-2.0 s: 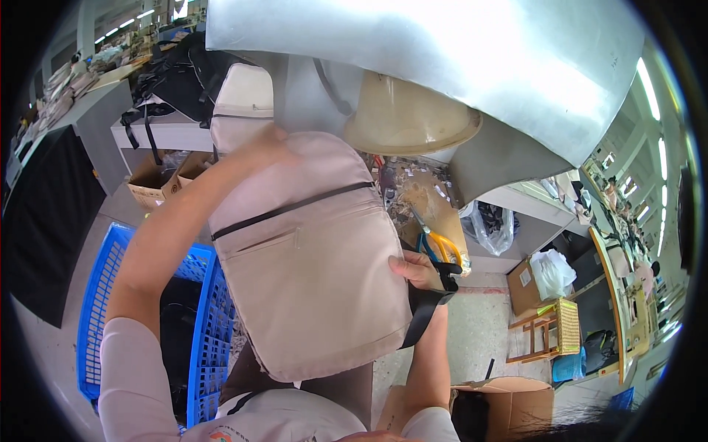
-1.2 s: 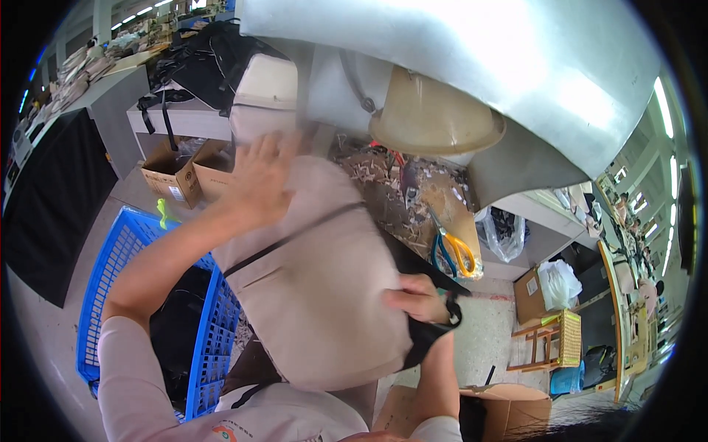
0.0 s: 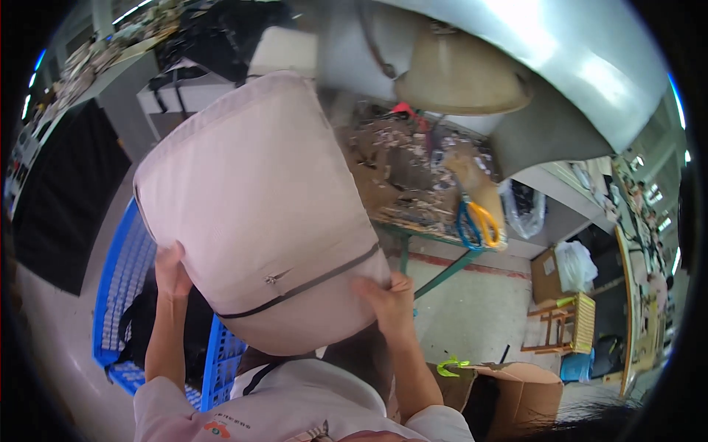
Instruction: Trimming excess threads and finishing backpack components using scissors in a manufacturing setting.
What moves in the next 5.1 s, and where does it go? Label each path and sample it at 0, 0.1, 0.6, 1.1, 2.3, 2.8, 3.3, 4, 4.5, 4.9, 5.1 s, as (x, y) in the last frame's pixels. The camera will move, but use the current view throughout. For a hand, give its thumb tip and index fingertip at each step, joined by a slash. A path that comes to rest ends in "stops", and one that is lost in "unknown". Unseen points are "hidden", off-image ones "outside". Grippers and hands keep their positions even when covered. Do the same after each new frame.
beige and black backpack: (263, 210) (293, 198) (332, 188) (342, 190) (314, 215) (115, 250) (217, 332) stops
beige and black backpack: hidden hidden hidden hidden hidden (463, 418) (463, 418) (457, 413) (506, 416) (537, 411) (538, 404)
left hand: (178, 245)/(180, 212) (203, 243)/(207, 209) (249, 223)/(248, 201) (259, 221)/(259, 200) (222, 252)/(221, 231) (145, 278)/(146, 278) (218, 285)/(220, 280) (185, 313)/(184, 307) (257, 314)/(265, 303) (417, 345)/(434, 326) (447, 362)/(474, 327)
right hand: (356, 282)/(355, 274) (386, 261)/(386, 252) (418, 212)/(420, 206) (424, 207)/(427, 203) (407, 250)/(406, 241) (506, 380)/(505, 377) (443, 424)/(438, 427) (468, 435)/(456, 433) (508, 428)/(505, 433) outside/(550, 441) (564, 434)/(567, 427)

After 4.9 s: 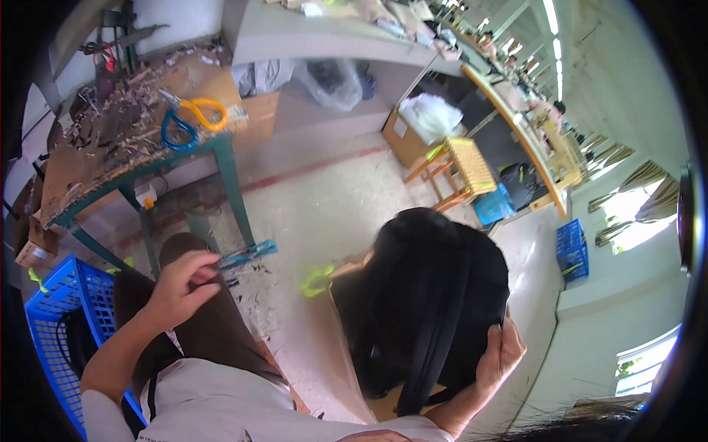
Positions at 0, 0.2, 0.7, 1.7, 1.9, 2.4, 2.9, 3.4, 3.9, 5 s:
beige and black backpack: (431, 304) (344, 341) (52, 262) (80, 220) (58, 224) (24, 246) (46, 194) (57, 184) (60, 192) hidden
left hand: (213, 293)/(216, 261) (249, 298)/(264, 237) (32, 246)/(35, 239) (50, 171)/(55, 171) (48, 262)/(53, 237) unknown
right hand: (498, 326)/(495, 322) (482, 363)/(486, 336) (75, 239)/(81, 232) (110, 158)/(113, 162) (110, 216)/(114, 210) (84, 202)/(88, 176) (103, 174)/(106, 165) (115, 167)/(119, 163) (119, 172)/(125, 166) unknown

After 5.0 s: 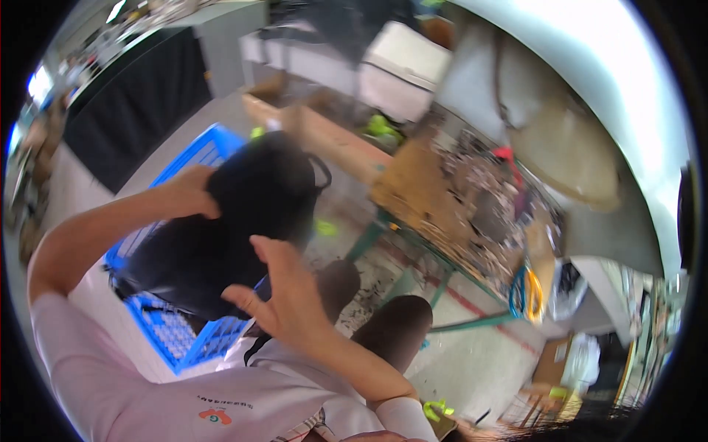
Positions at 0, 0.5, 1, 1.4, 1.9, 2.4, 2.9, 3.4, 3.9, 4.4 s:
beige and black backpack: (227, 232) (281, 235) (386, 236) (425, 251) (436, 255) (434, 268) (436, 269) (266, 217) (293, 196) (417, 218)
left hand: (222, 215)/(232, 202) (306, 225)/(302, 228) (323, 164)/(328, 145) (365, 158)/(370, 143) (383, 163)/(387, 148) (390, 184)/(396, 167) (361, 196)/(364, 156) (234, 219)/(238, 190) (196, 189)/(210, 161) (325, 208)/(332, 191)
right hand: (239, 293)/(266, 243) (318, 294)/(334, 252) (443, 316)/(447, 288) (477, 336)/(481, 309) (486, 339)/(490, 316) (476, 361)/(480, 340) (471, 368)/(474, 345) (405, 246)/(419, 227) (357, 304)/(358, 294) (478, 295)/(478, 295)

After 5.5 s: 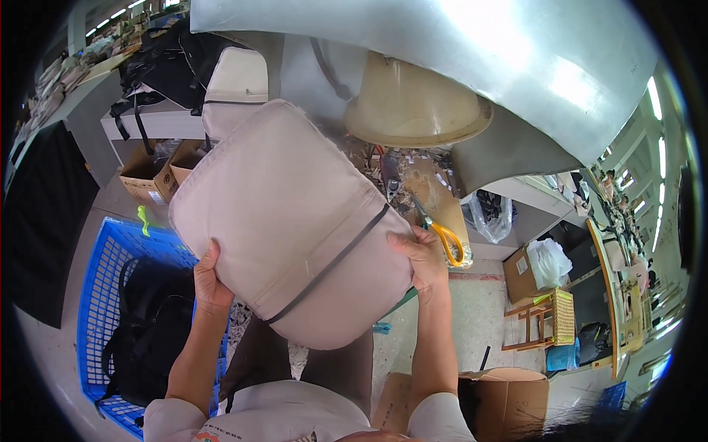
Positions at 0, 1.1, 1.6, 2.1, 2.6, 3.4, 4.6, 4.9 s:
beige and black backpack: (293, 224) (54, 247) (162, 343) stops
beige and black backpack: hidden (455, 428) (455, 428) (455, 428) (462, 429) (510, 420) outside (327, 414)
left hand: (211, 242)/(221, 229) (62, 273)/(68, 267) (152, 332)/(150, 325) (163, 338)/(160, 328) (203, 318)/(201, 308) (441, 412)/(464, 374) (236, 362)/(287, 358) (182, 302)/(233, 322)
right hand: (391, 239)/(391, 230) (393, 351)/(392, 340) (441, 440)/(441, 441) (399, 430)/(406, 424) (427, 420)/(432, 423) (449, 410)/(465, 402) (419, 400)/(486, 338) (422, 333)/(457, 268)

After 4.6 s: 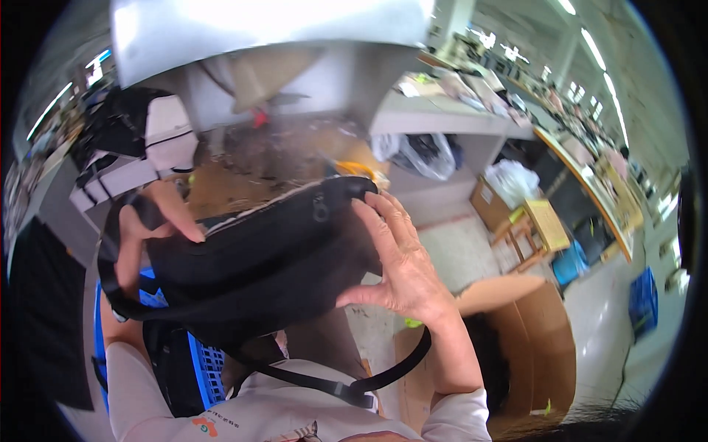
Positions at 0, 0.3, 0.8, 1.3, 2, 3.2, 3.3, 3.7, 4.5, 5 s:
beige and black backpack: (265, 265) (202, 259) (186, 219) (202, 194) (211, 204) (188, 210) (195, 207) (223, 209) (132, 262) (146, 261)
left hand: (160, 253)/(185, 237) (139, 246)/(165, 242) (141, 154)/(149, 154) (173, 126)/(176, 132) (169, 184)/(174, 171) (153, 225)/(154, 212) (157, 213)/(160, 204) (186, 190)/(193, 191) (103, 257)/(94, 238) (112, 226)/(76, 215)
right hand: (341, 294)/(360, 203) (324, 233)/(333, 171) (264, 199)/(265, 199) (273, 179)/(273, 179) (289, 201)/(289, 196) (241, 214)/(259, 180) (255, 231)/(259, 221) (272, 212)/(273, 215) (213, 275)/(221, 245) (225, 289)/(219, 278)

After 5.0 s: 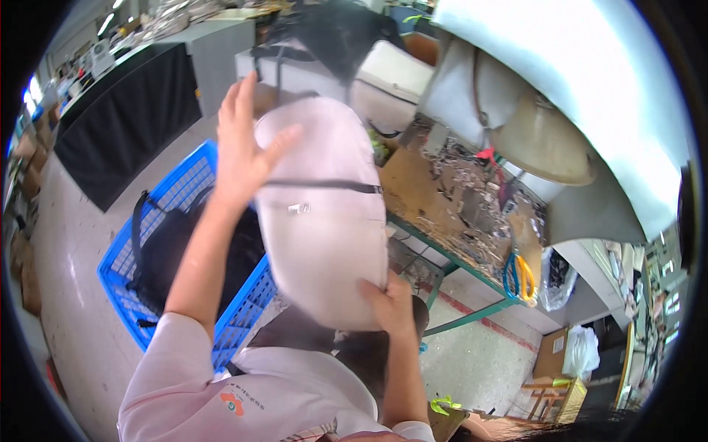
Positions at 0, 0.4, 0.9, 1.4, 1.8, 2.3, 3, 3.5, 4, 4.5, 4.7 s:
beige and black backpack: (323, 215) (394, 253) (425, 250) (421, 239) (421, 239) (301, 237) (346, 173) (407, 200) (414, 209) (422, 220) (421, 223)
left hand: (299, 136)/(258, 85) (378, 164)/(379, 154) (420, 158)/(416, 152) (407, 142)/(402, 139) (406, 147)/(401, 138) (271, 219)/(274, 199) (235, 186)/(250, 167) (329, 187)/(335, 176) (338, 199)/(350, 193) (350, 214)/(358, 202) (352, 219)/(360, 207)
right hand: (359, 284)/(360, 267) (454, 294)/(450, 285) (482, 292)/(477, 283) (483, 268)/(477, 262) (486, 277)/(480, 271) (360, 196)/(366, 190) (426, 282)/(425, 273) (481, 261)/(482, 254) (488, 262)/(489, 256) (494, 282)/(496, 274) (492, 288)/(495, 280)

